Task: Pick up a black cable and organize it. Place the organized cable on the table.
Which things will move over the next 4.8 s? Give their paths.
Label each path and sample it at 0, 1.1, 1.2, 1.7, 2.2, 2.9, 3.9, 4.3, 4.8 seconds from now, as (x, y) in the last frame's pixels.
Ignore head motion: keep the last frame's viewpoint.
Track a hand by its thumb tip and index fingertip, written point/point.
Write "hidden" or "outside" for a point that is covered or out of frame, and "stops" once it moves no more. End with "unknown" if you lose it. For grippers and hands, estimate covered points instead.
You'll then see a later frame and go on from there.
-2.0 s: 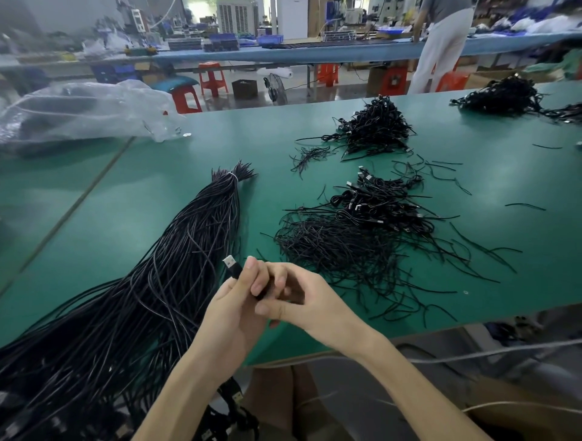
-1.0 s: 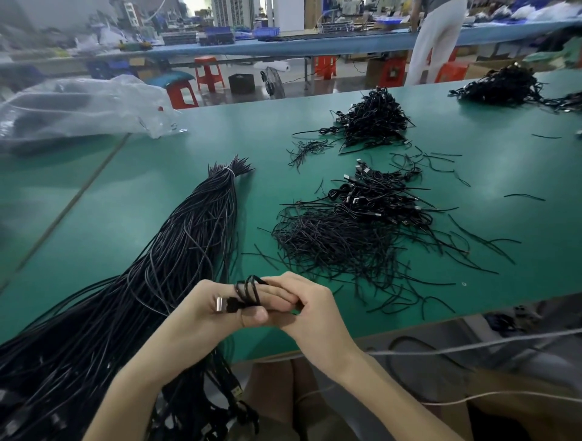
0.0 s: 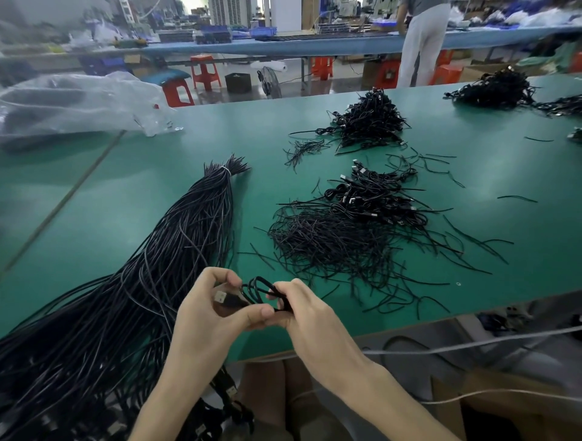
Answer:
black USB cable: (255, 293) (258, 284) (248, 272) (251, 279) (249, 276) (272, 278) (277, 299) stops
black twist tie: hidden hidden hidden hidden (340, 258) (274, 289) (270, 311) (269, 313) (280, 297)
left hand: (270, 312)/(240, 288) (251, 286)/(249, 313) (238, 278)/(244, 301) (241, 283)/(262, 288) (242, 280)/(254, 296) (262, 272)/(259, 303) (264, 293)/(264, 316) (257, 289)/(252, 326) (266, 278)/(288, 321)
right hand: (279, 308)/(270, 282) (287, 283)/(287, 250) (306, 265)/(309, 225) (311, 271)/(318, 262) (334, 251)/(335, 259) (274, 287)/(278, 297) (268, 315)/(272, 292) (269, 318)/(283, 314) (285, 295)/(292, 304)

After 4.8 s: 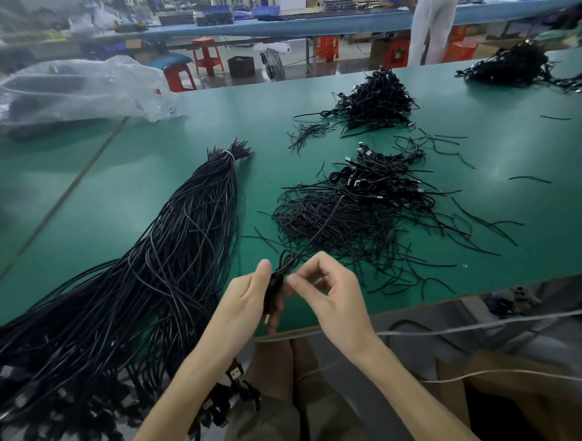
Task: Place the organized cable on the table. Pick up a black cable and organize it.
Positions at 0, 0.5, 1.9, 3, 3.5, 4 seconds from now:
black USB cable: (276, 280) (293, 260) (281, 258) hidden hidden hidden
black USB cable: hidden hidden hidden hidden (273, 270) (280, 192)
black twist tie: (284, 277) (296, 266) (286, 267) hidden hidden hidden
left hand: (269, 258)/(291, 301) (288, 269)/(289, 276) (276, 266)/(280, 270) (217, 248)/(211, 264) (277, 268)/(275, 289) (224, 253)/(234, 273)
right hand: (289, 276)/(295, 284) (288, 271)/(301, 278) (294, 266)/(299, 274) (319, 237)/(314, 221) (291, 270)/(276, 268) (325, 192)/(314, 207)

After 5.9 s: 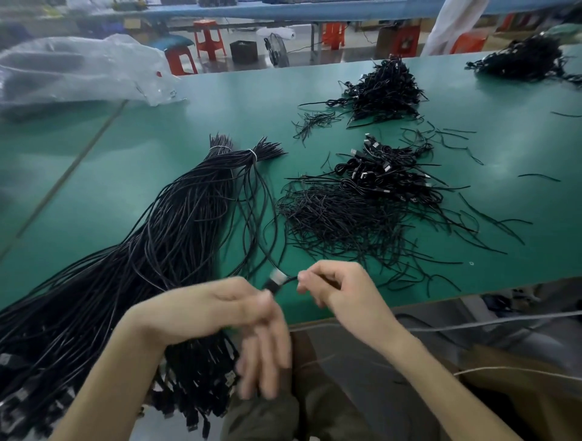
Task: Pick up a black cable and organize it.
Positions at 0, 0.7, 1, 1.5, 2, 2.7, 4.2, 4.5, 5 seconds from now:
black USB cable: (291, 279) (256, 293) (277, 261) (256, 285) (257, 253) (272, 270) (282, 288) (298, 276) (278, 240)
left hand: (281, 288)/(281, 349) (235, 205)/(236, 264) (292, 264)/(282, 292) (242, 208)/(243, 273) (249, 219)/(284, 218) (278, 222)/(280, 263) (289, 299)/(291, 290) (294, 269)/(278, 289) (269, 240)/(270, 270)
right hand: (300, 271)/(300, 294) (270, 291)/(283, 322) (289, 247)/(296, 282) (283, 256)/(292, 290) (271, 266)/(271, 296) (259, 294)/(262, 263) (304, 289)/(289, 284) (307, 277)/(299, 260) (327, 260)/(337, 261)

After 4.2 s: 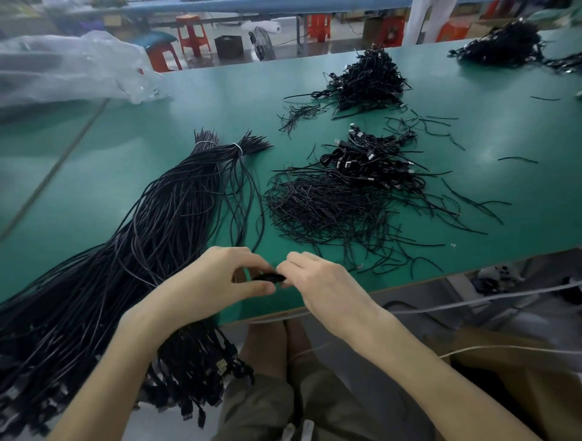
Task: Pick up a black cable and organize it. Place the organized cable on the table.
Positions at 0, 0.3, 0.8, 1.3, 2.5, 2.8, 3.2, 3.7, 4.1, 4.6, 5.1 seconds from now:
black USB cable: (270, 277) (286, 265) (265, 231) (266, 232) (273, 237) (261, 228) (271, 231) (280, 235) (280, 243) (283, 248) (282, 252)
black twist tie: hidden hidden hidden (309, 244) (282, 251) (287, 243) (278, 246) (275, 251) (267, 262) hidden hidden
left hand: (276, 286)/(279, 278) (281, 257)/(266, 278) (256, 231)/(258, 260) (259, 232)/(262, 260) (264, 230)/(268, 259) (248, 227)/(259, 252) (260, 225)/(268, 255) (267, 229)/(265, 263) (273, 236)/(269, 272) (267, 236)/(263, 272) (271, 238)/(268, 273)
right hand: (292, 277)/(277, 273) (295, 266)/(286, 249) (314, 249)/(325, 250) (313, 240)/(314, 242) (286, 256)/(287, 254) (302, 239)/(301, 240) (275, 256)/(279, 250) (276, 253)/(283, 237) (255, 264)/(252, 241) (267, 264)/(272, 254) (273, 272)/(284, 258)

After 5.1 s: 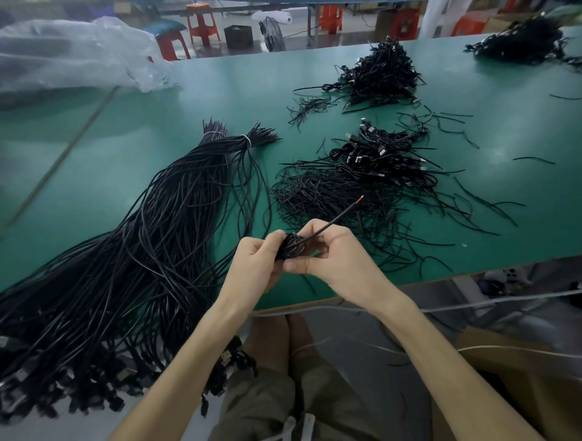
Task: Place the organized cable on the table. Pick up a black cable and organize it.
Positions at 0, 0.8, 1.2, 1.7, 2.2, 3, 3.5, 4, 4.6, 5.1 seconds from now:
black USB cable: (291, 246) (288, 235) (290, 219) (283, 224) (278, 242) (369, 126) hidden hidden hidden hidden
black USB cable: hidden hidden hidden hidden hidden hidden (254, 247) (265, 261) (247, 269) hidden
tied bundle of long black cables: (185, 228) (185, 228) (185, 228) (185, 228) (185, 228) (185, 228) (185, 228) (185, 228) (191, 217) (208, 208)
left hand: (279, 231)/(276, 265) (290, 240)/(288, 223) (287, 225)/(281, 225) (271, 226)/(286, 213) (285, 219)/(271, 259) (247, 255)/(220, 257) (253, 232)/(245, 245) (256, 224)/(262, 269) (256, 155)/(227, 144) (238, 146)/(236, 141)
right hand: (281, 265)/(293, 251) (299, 229)/(302, 232) (299, 244)/(298, 243) (301, 225)/(303, 228) (305, 230)/(303, 234) (345, 150)/(365, 141) (280, 238)/(263, 208) (279, 254)/(283, 261) (254, 263)/(254, 263) (256, 251)/(250, 250)

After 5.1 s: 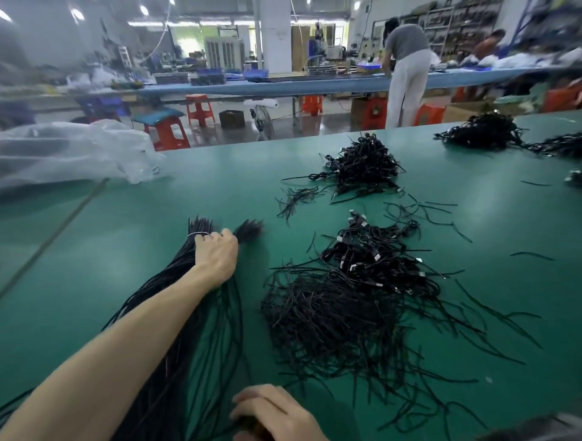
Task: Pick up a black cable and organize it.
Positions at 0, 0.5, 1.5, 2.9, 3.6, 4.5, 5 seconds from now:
black USB cable: hidden hidden hidden (269, 388) (264, 306) (271, 352) (279, 393)
tied bundle of long black cables: (186, 323) (176, 320) (139, 371) (122, 388) stops
left hand: (223, 248)/(221, 242) (212, 248)/(190, 238) (178, 293)/(175, 279) (300, 329)/(303, 339) (221, 336)/(247, 342) (176, 292)/(181, 309) (218, 338)/(206, 375)
right hand: (236, 422)/(229, 415) (230, 419)/(219, 394) (245, 421)/(231, 418) (254, 412)/(245, 409) (365, 280)/(351, 279) (337, 334)/(322, 347) (345, 333)/(331, 348)

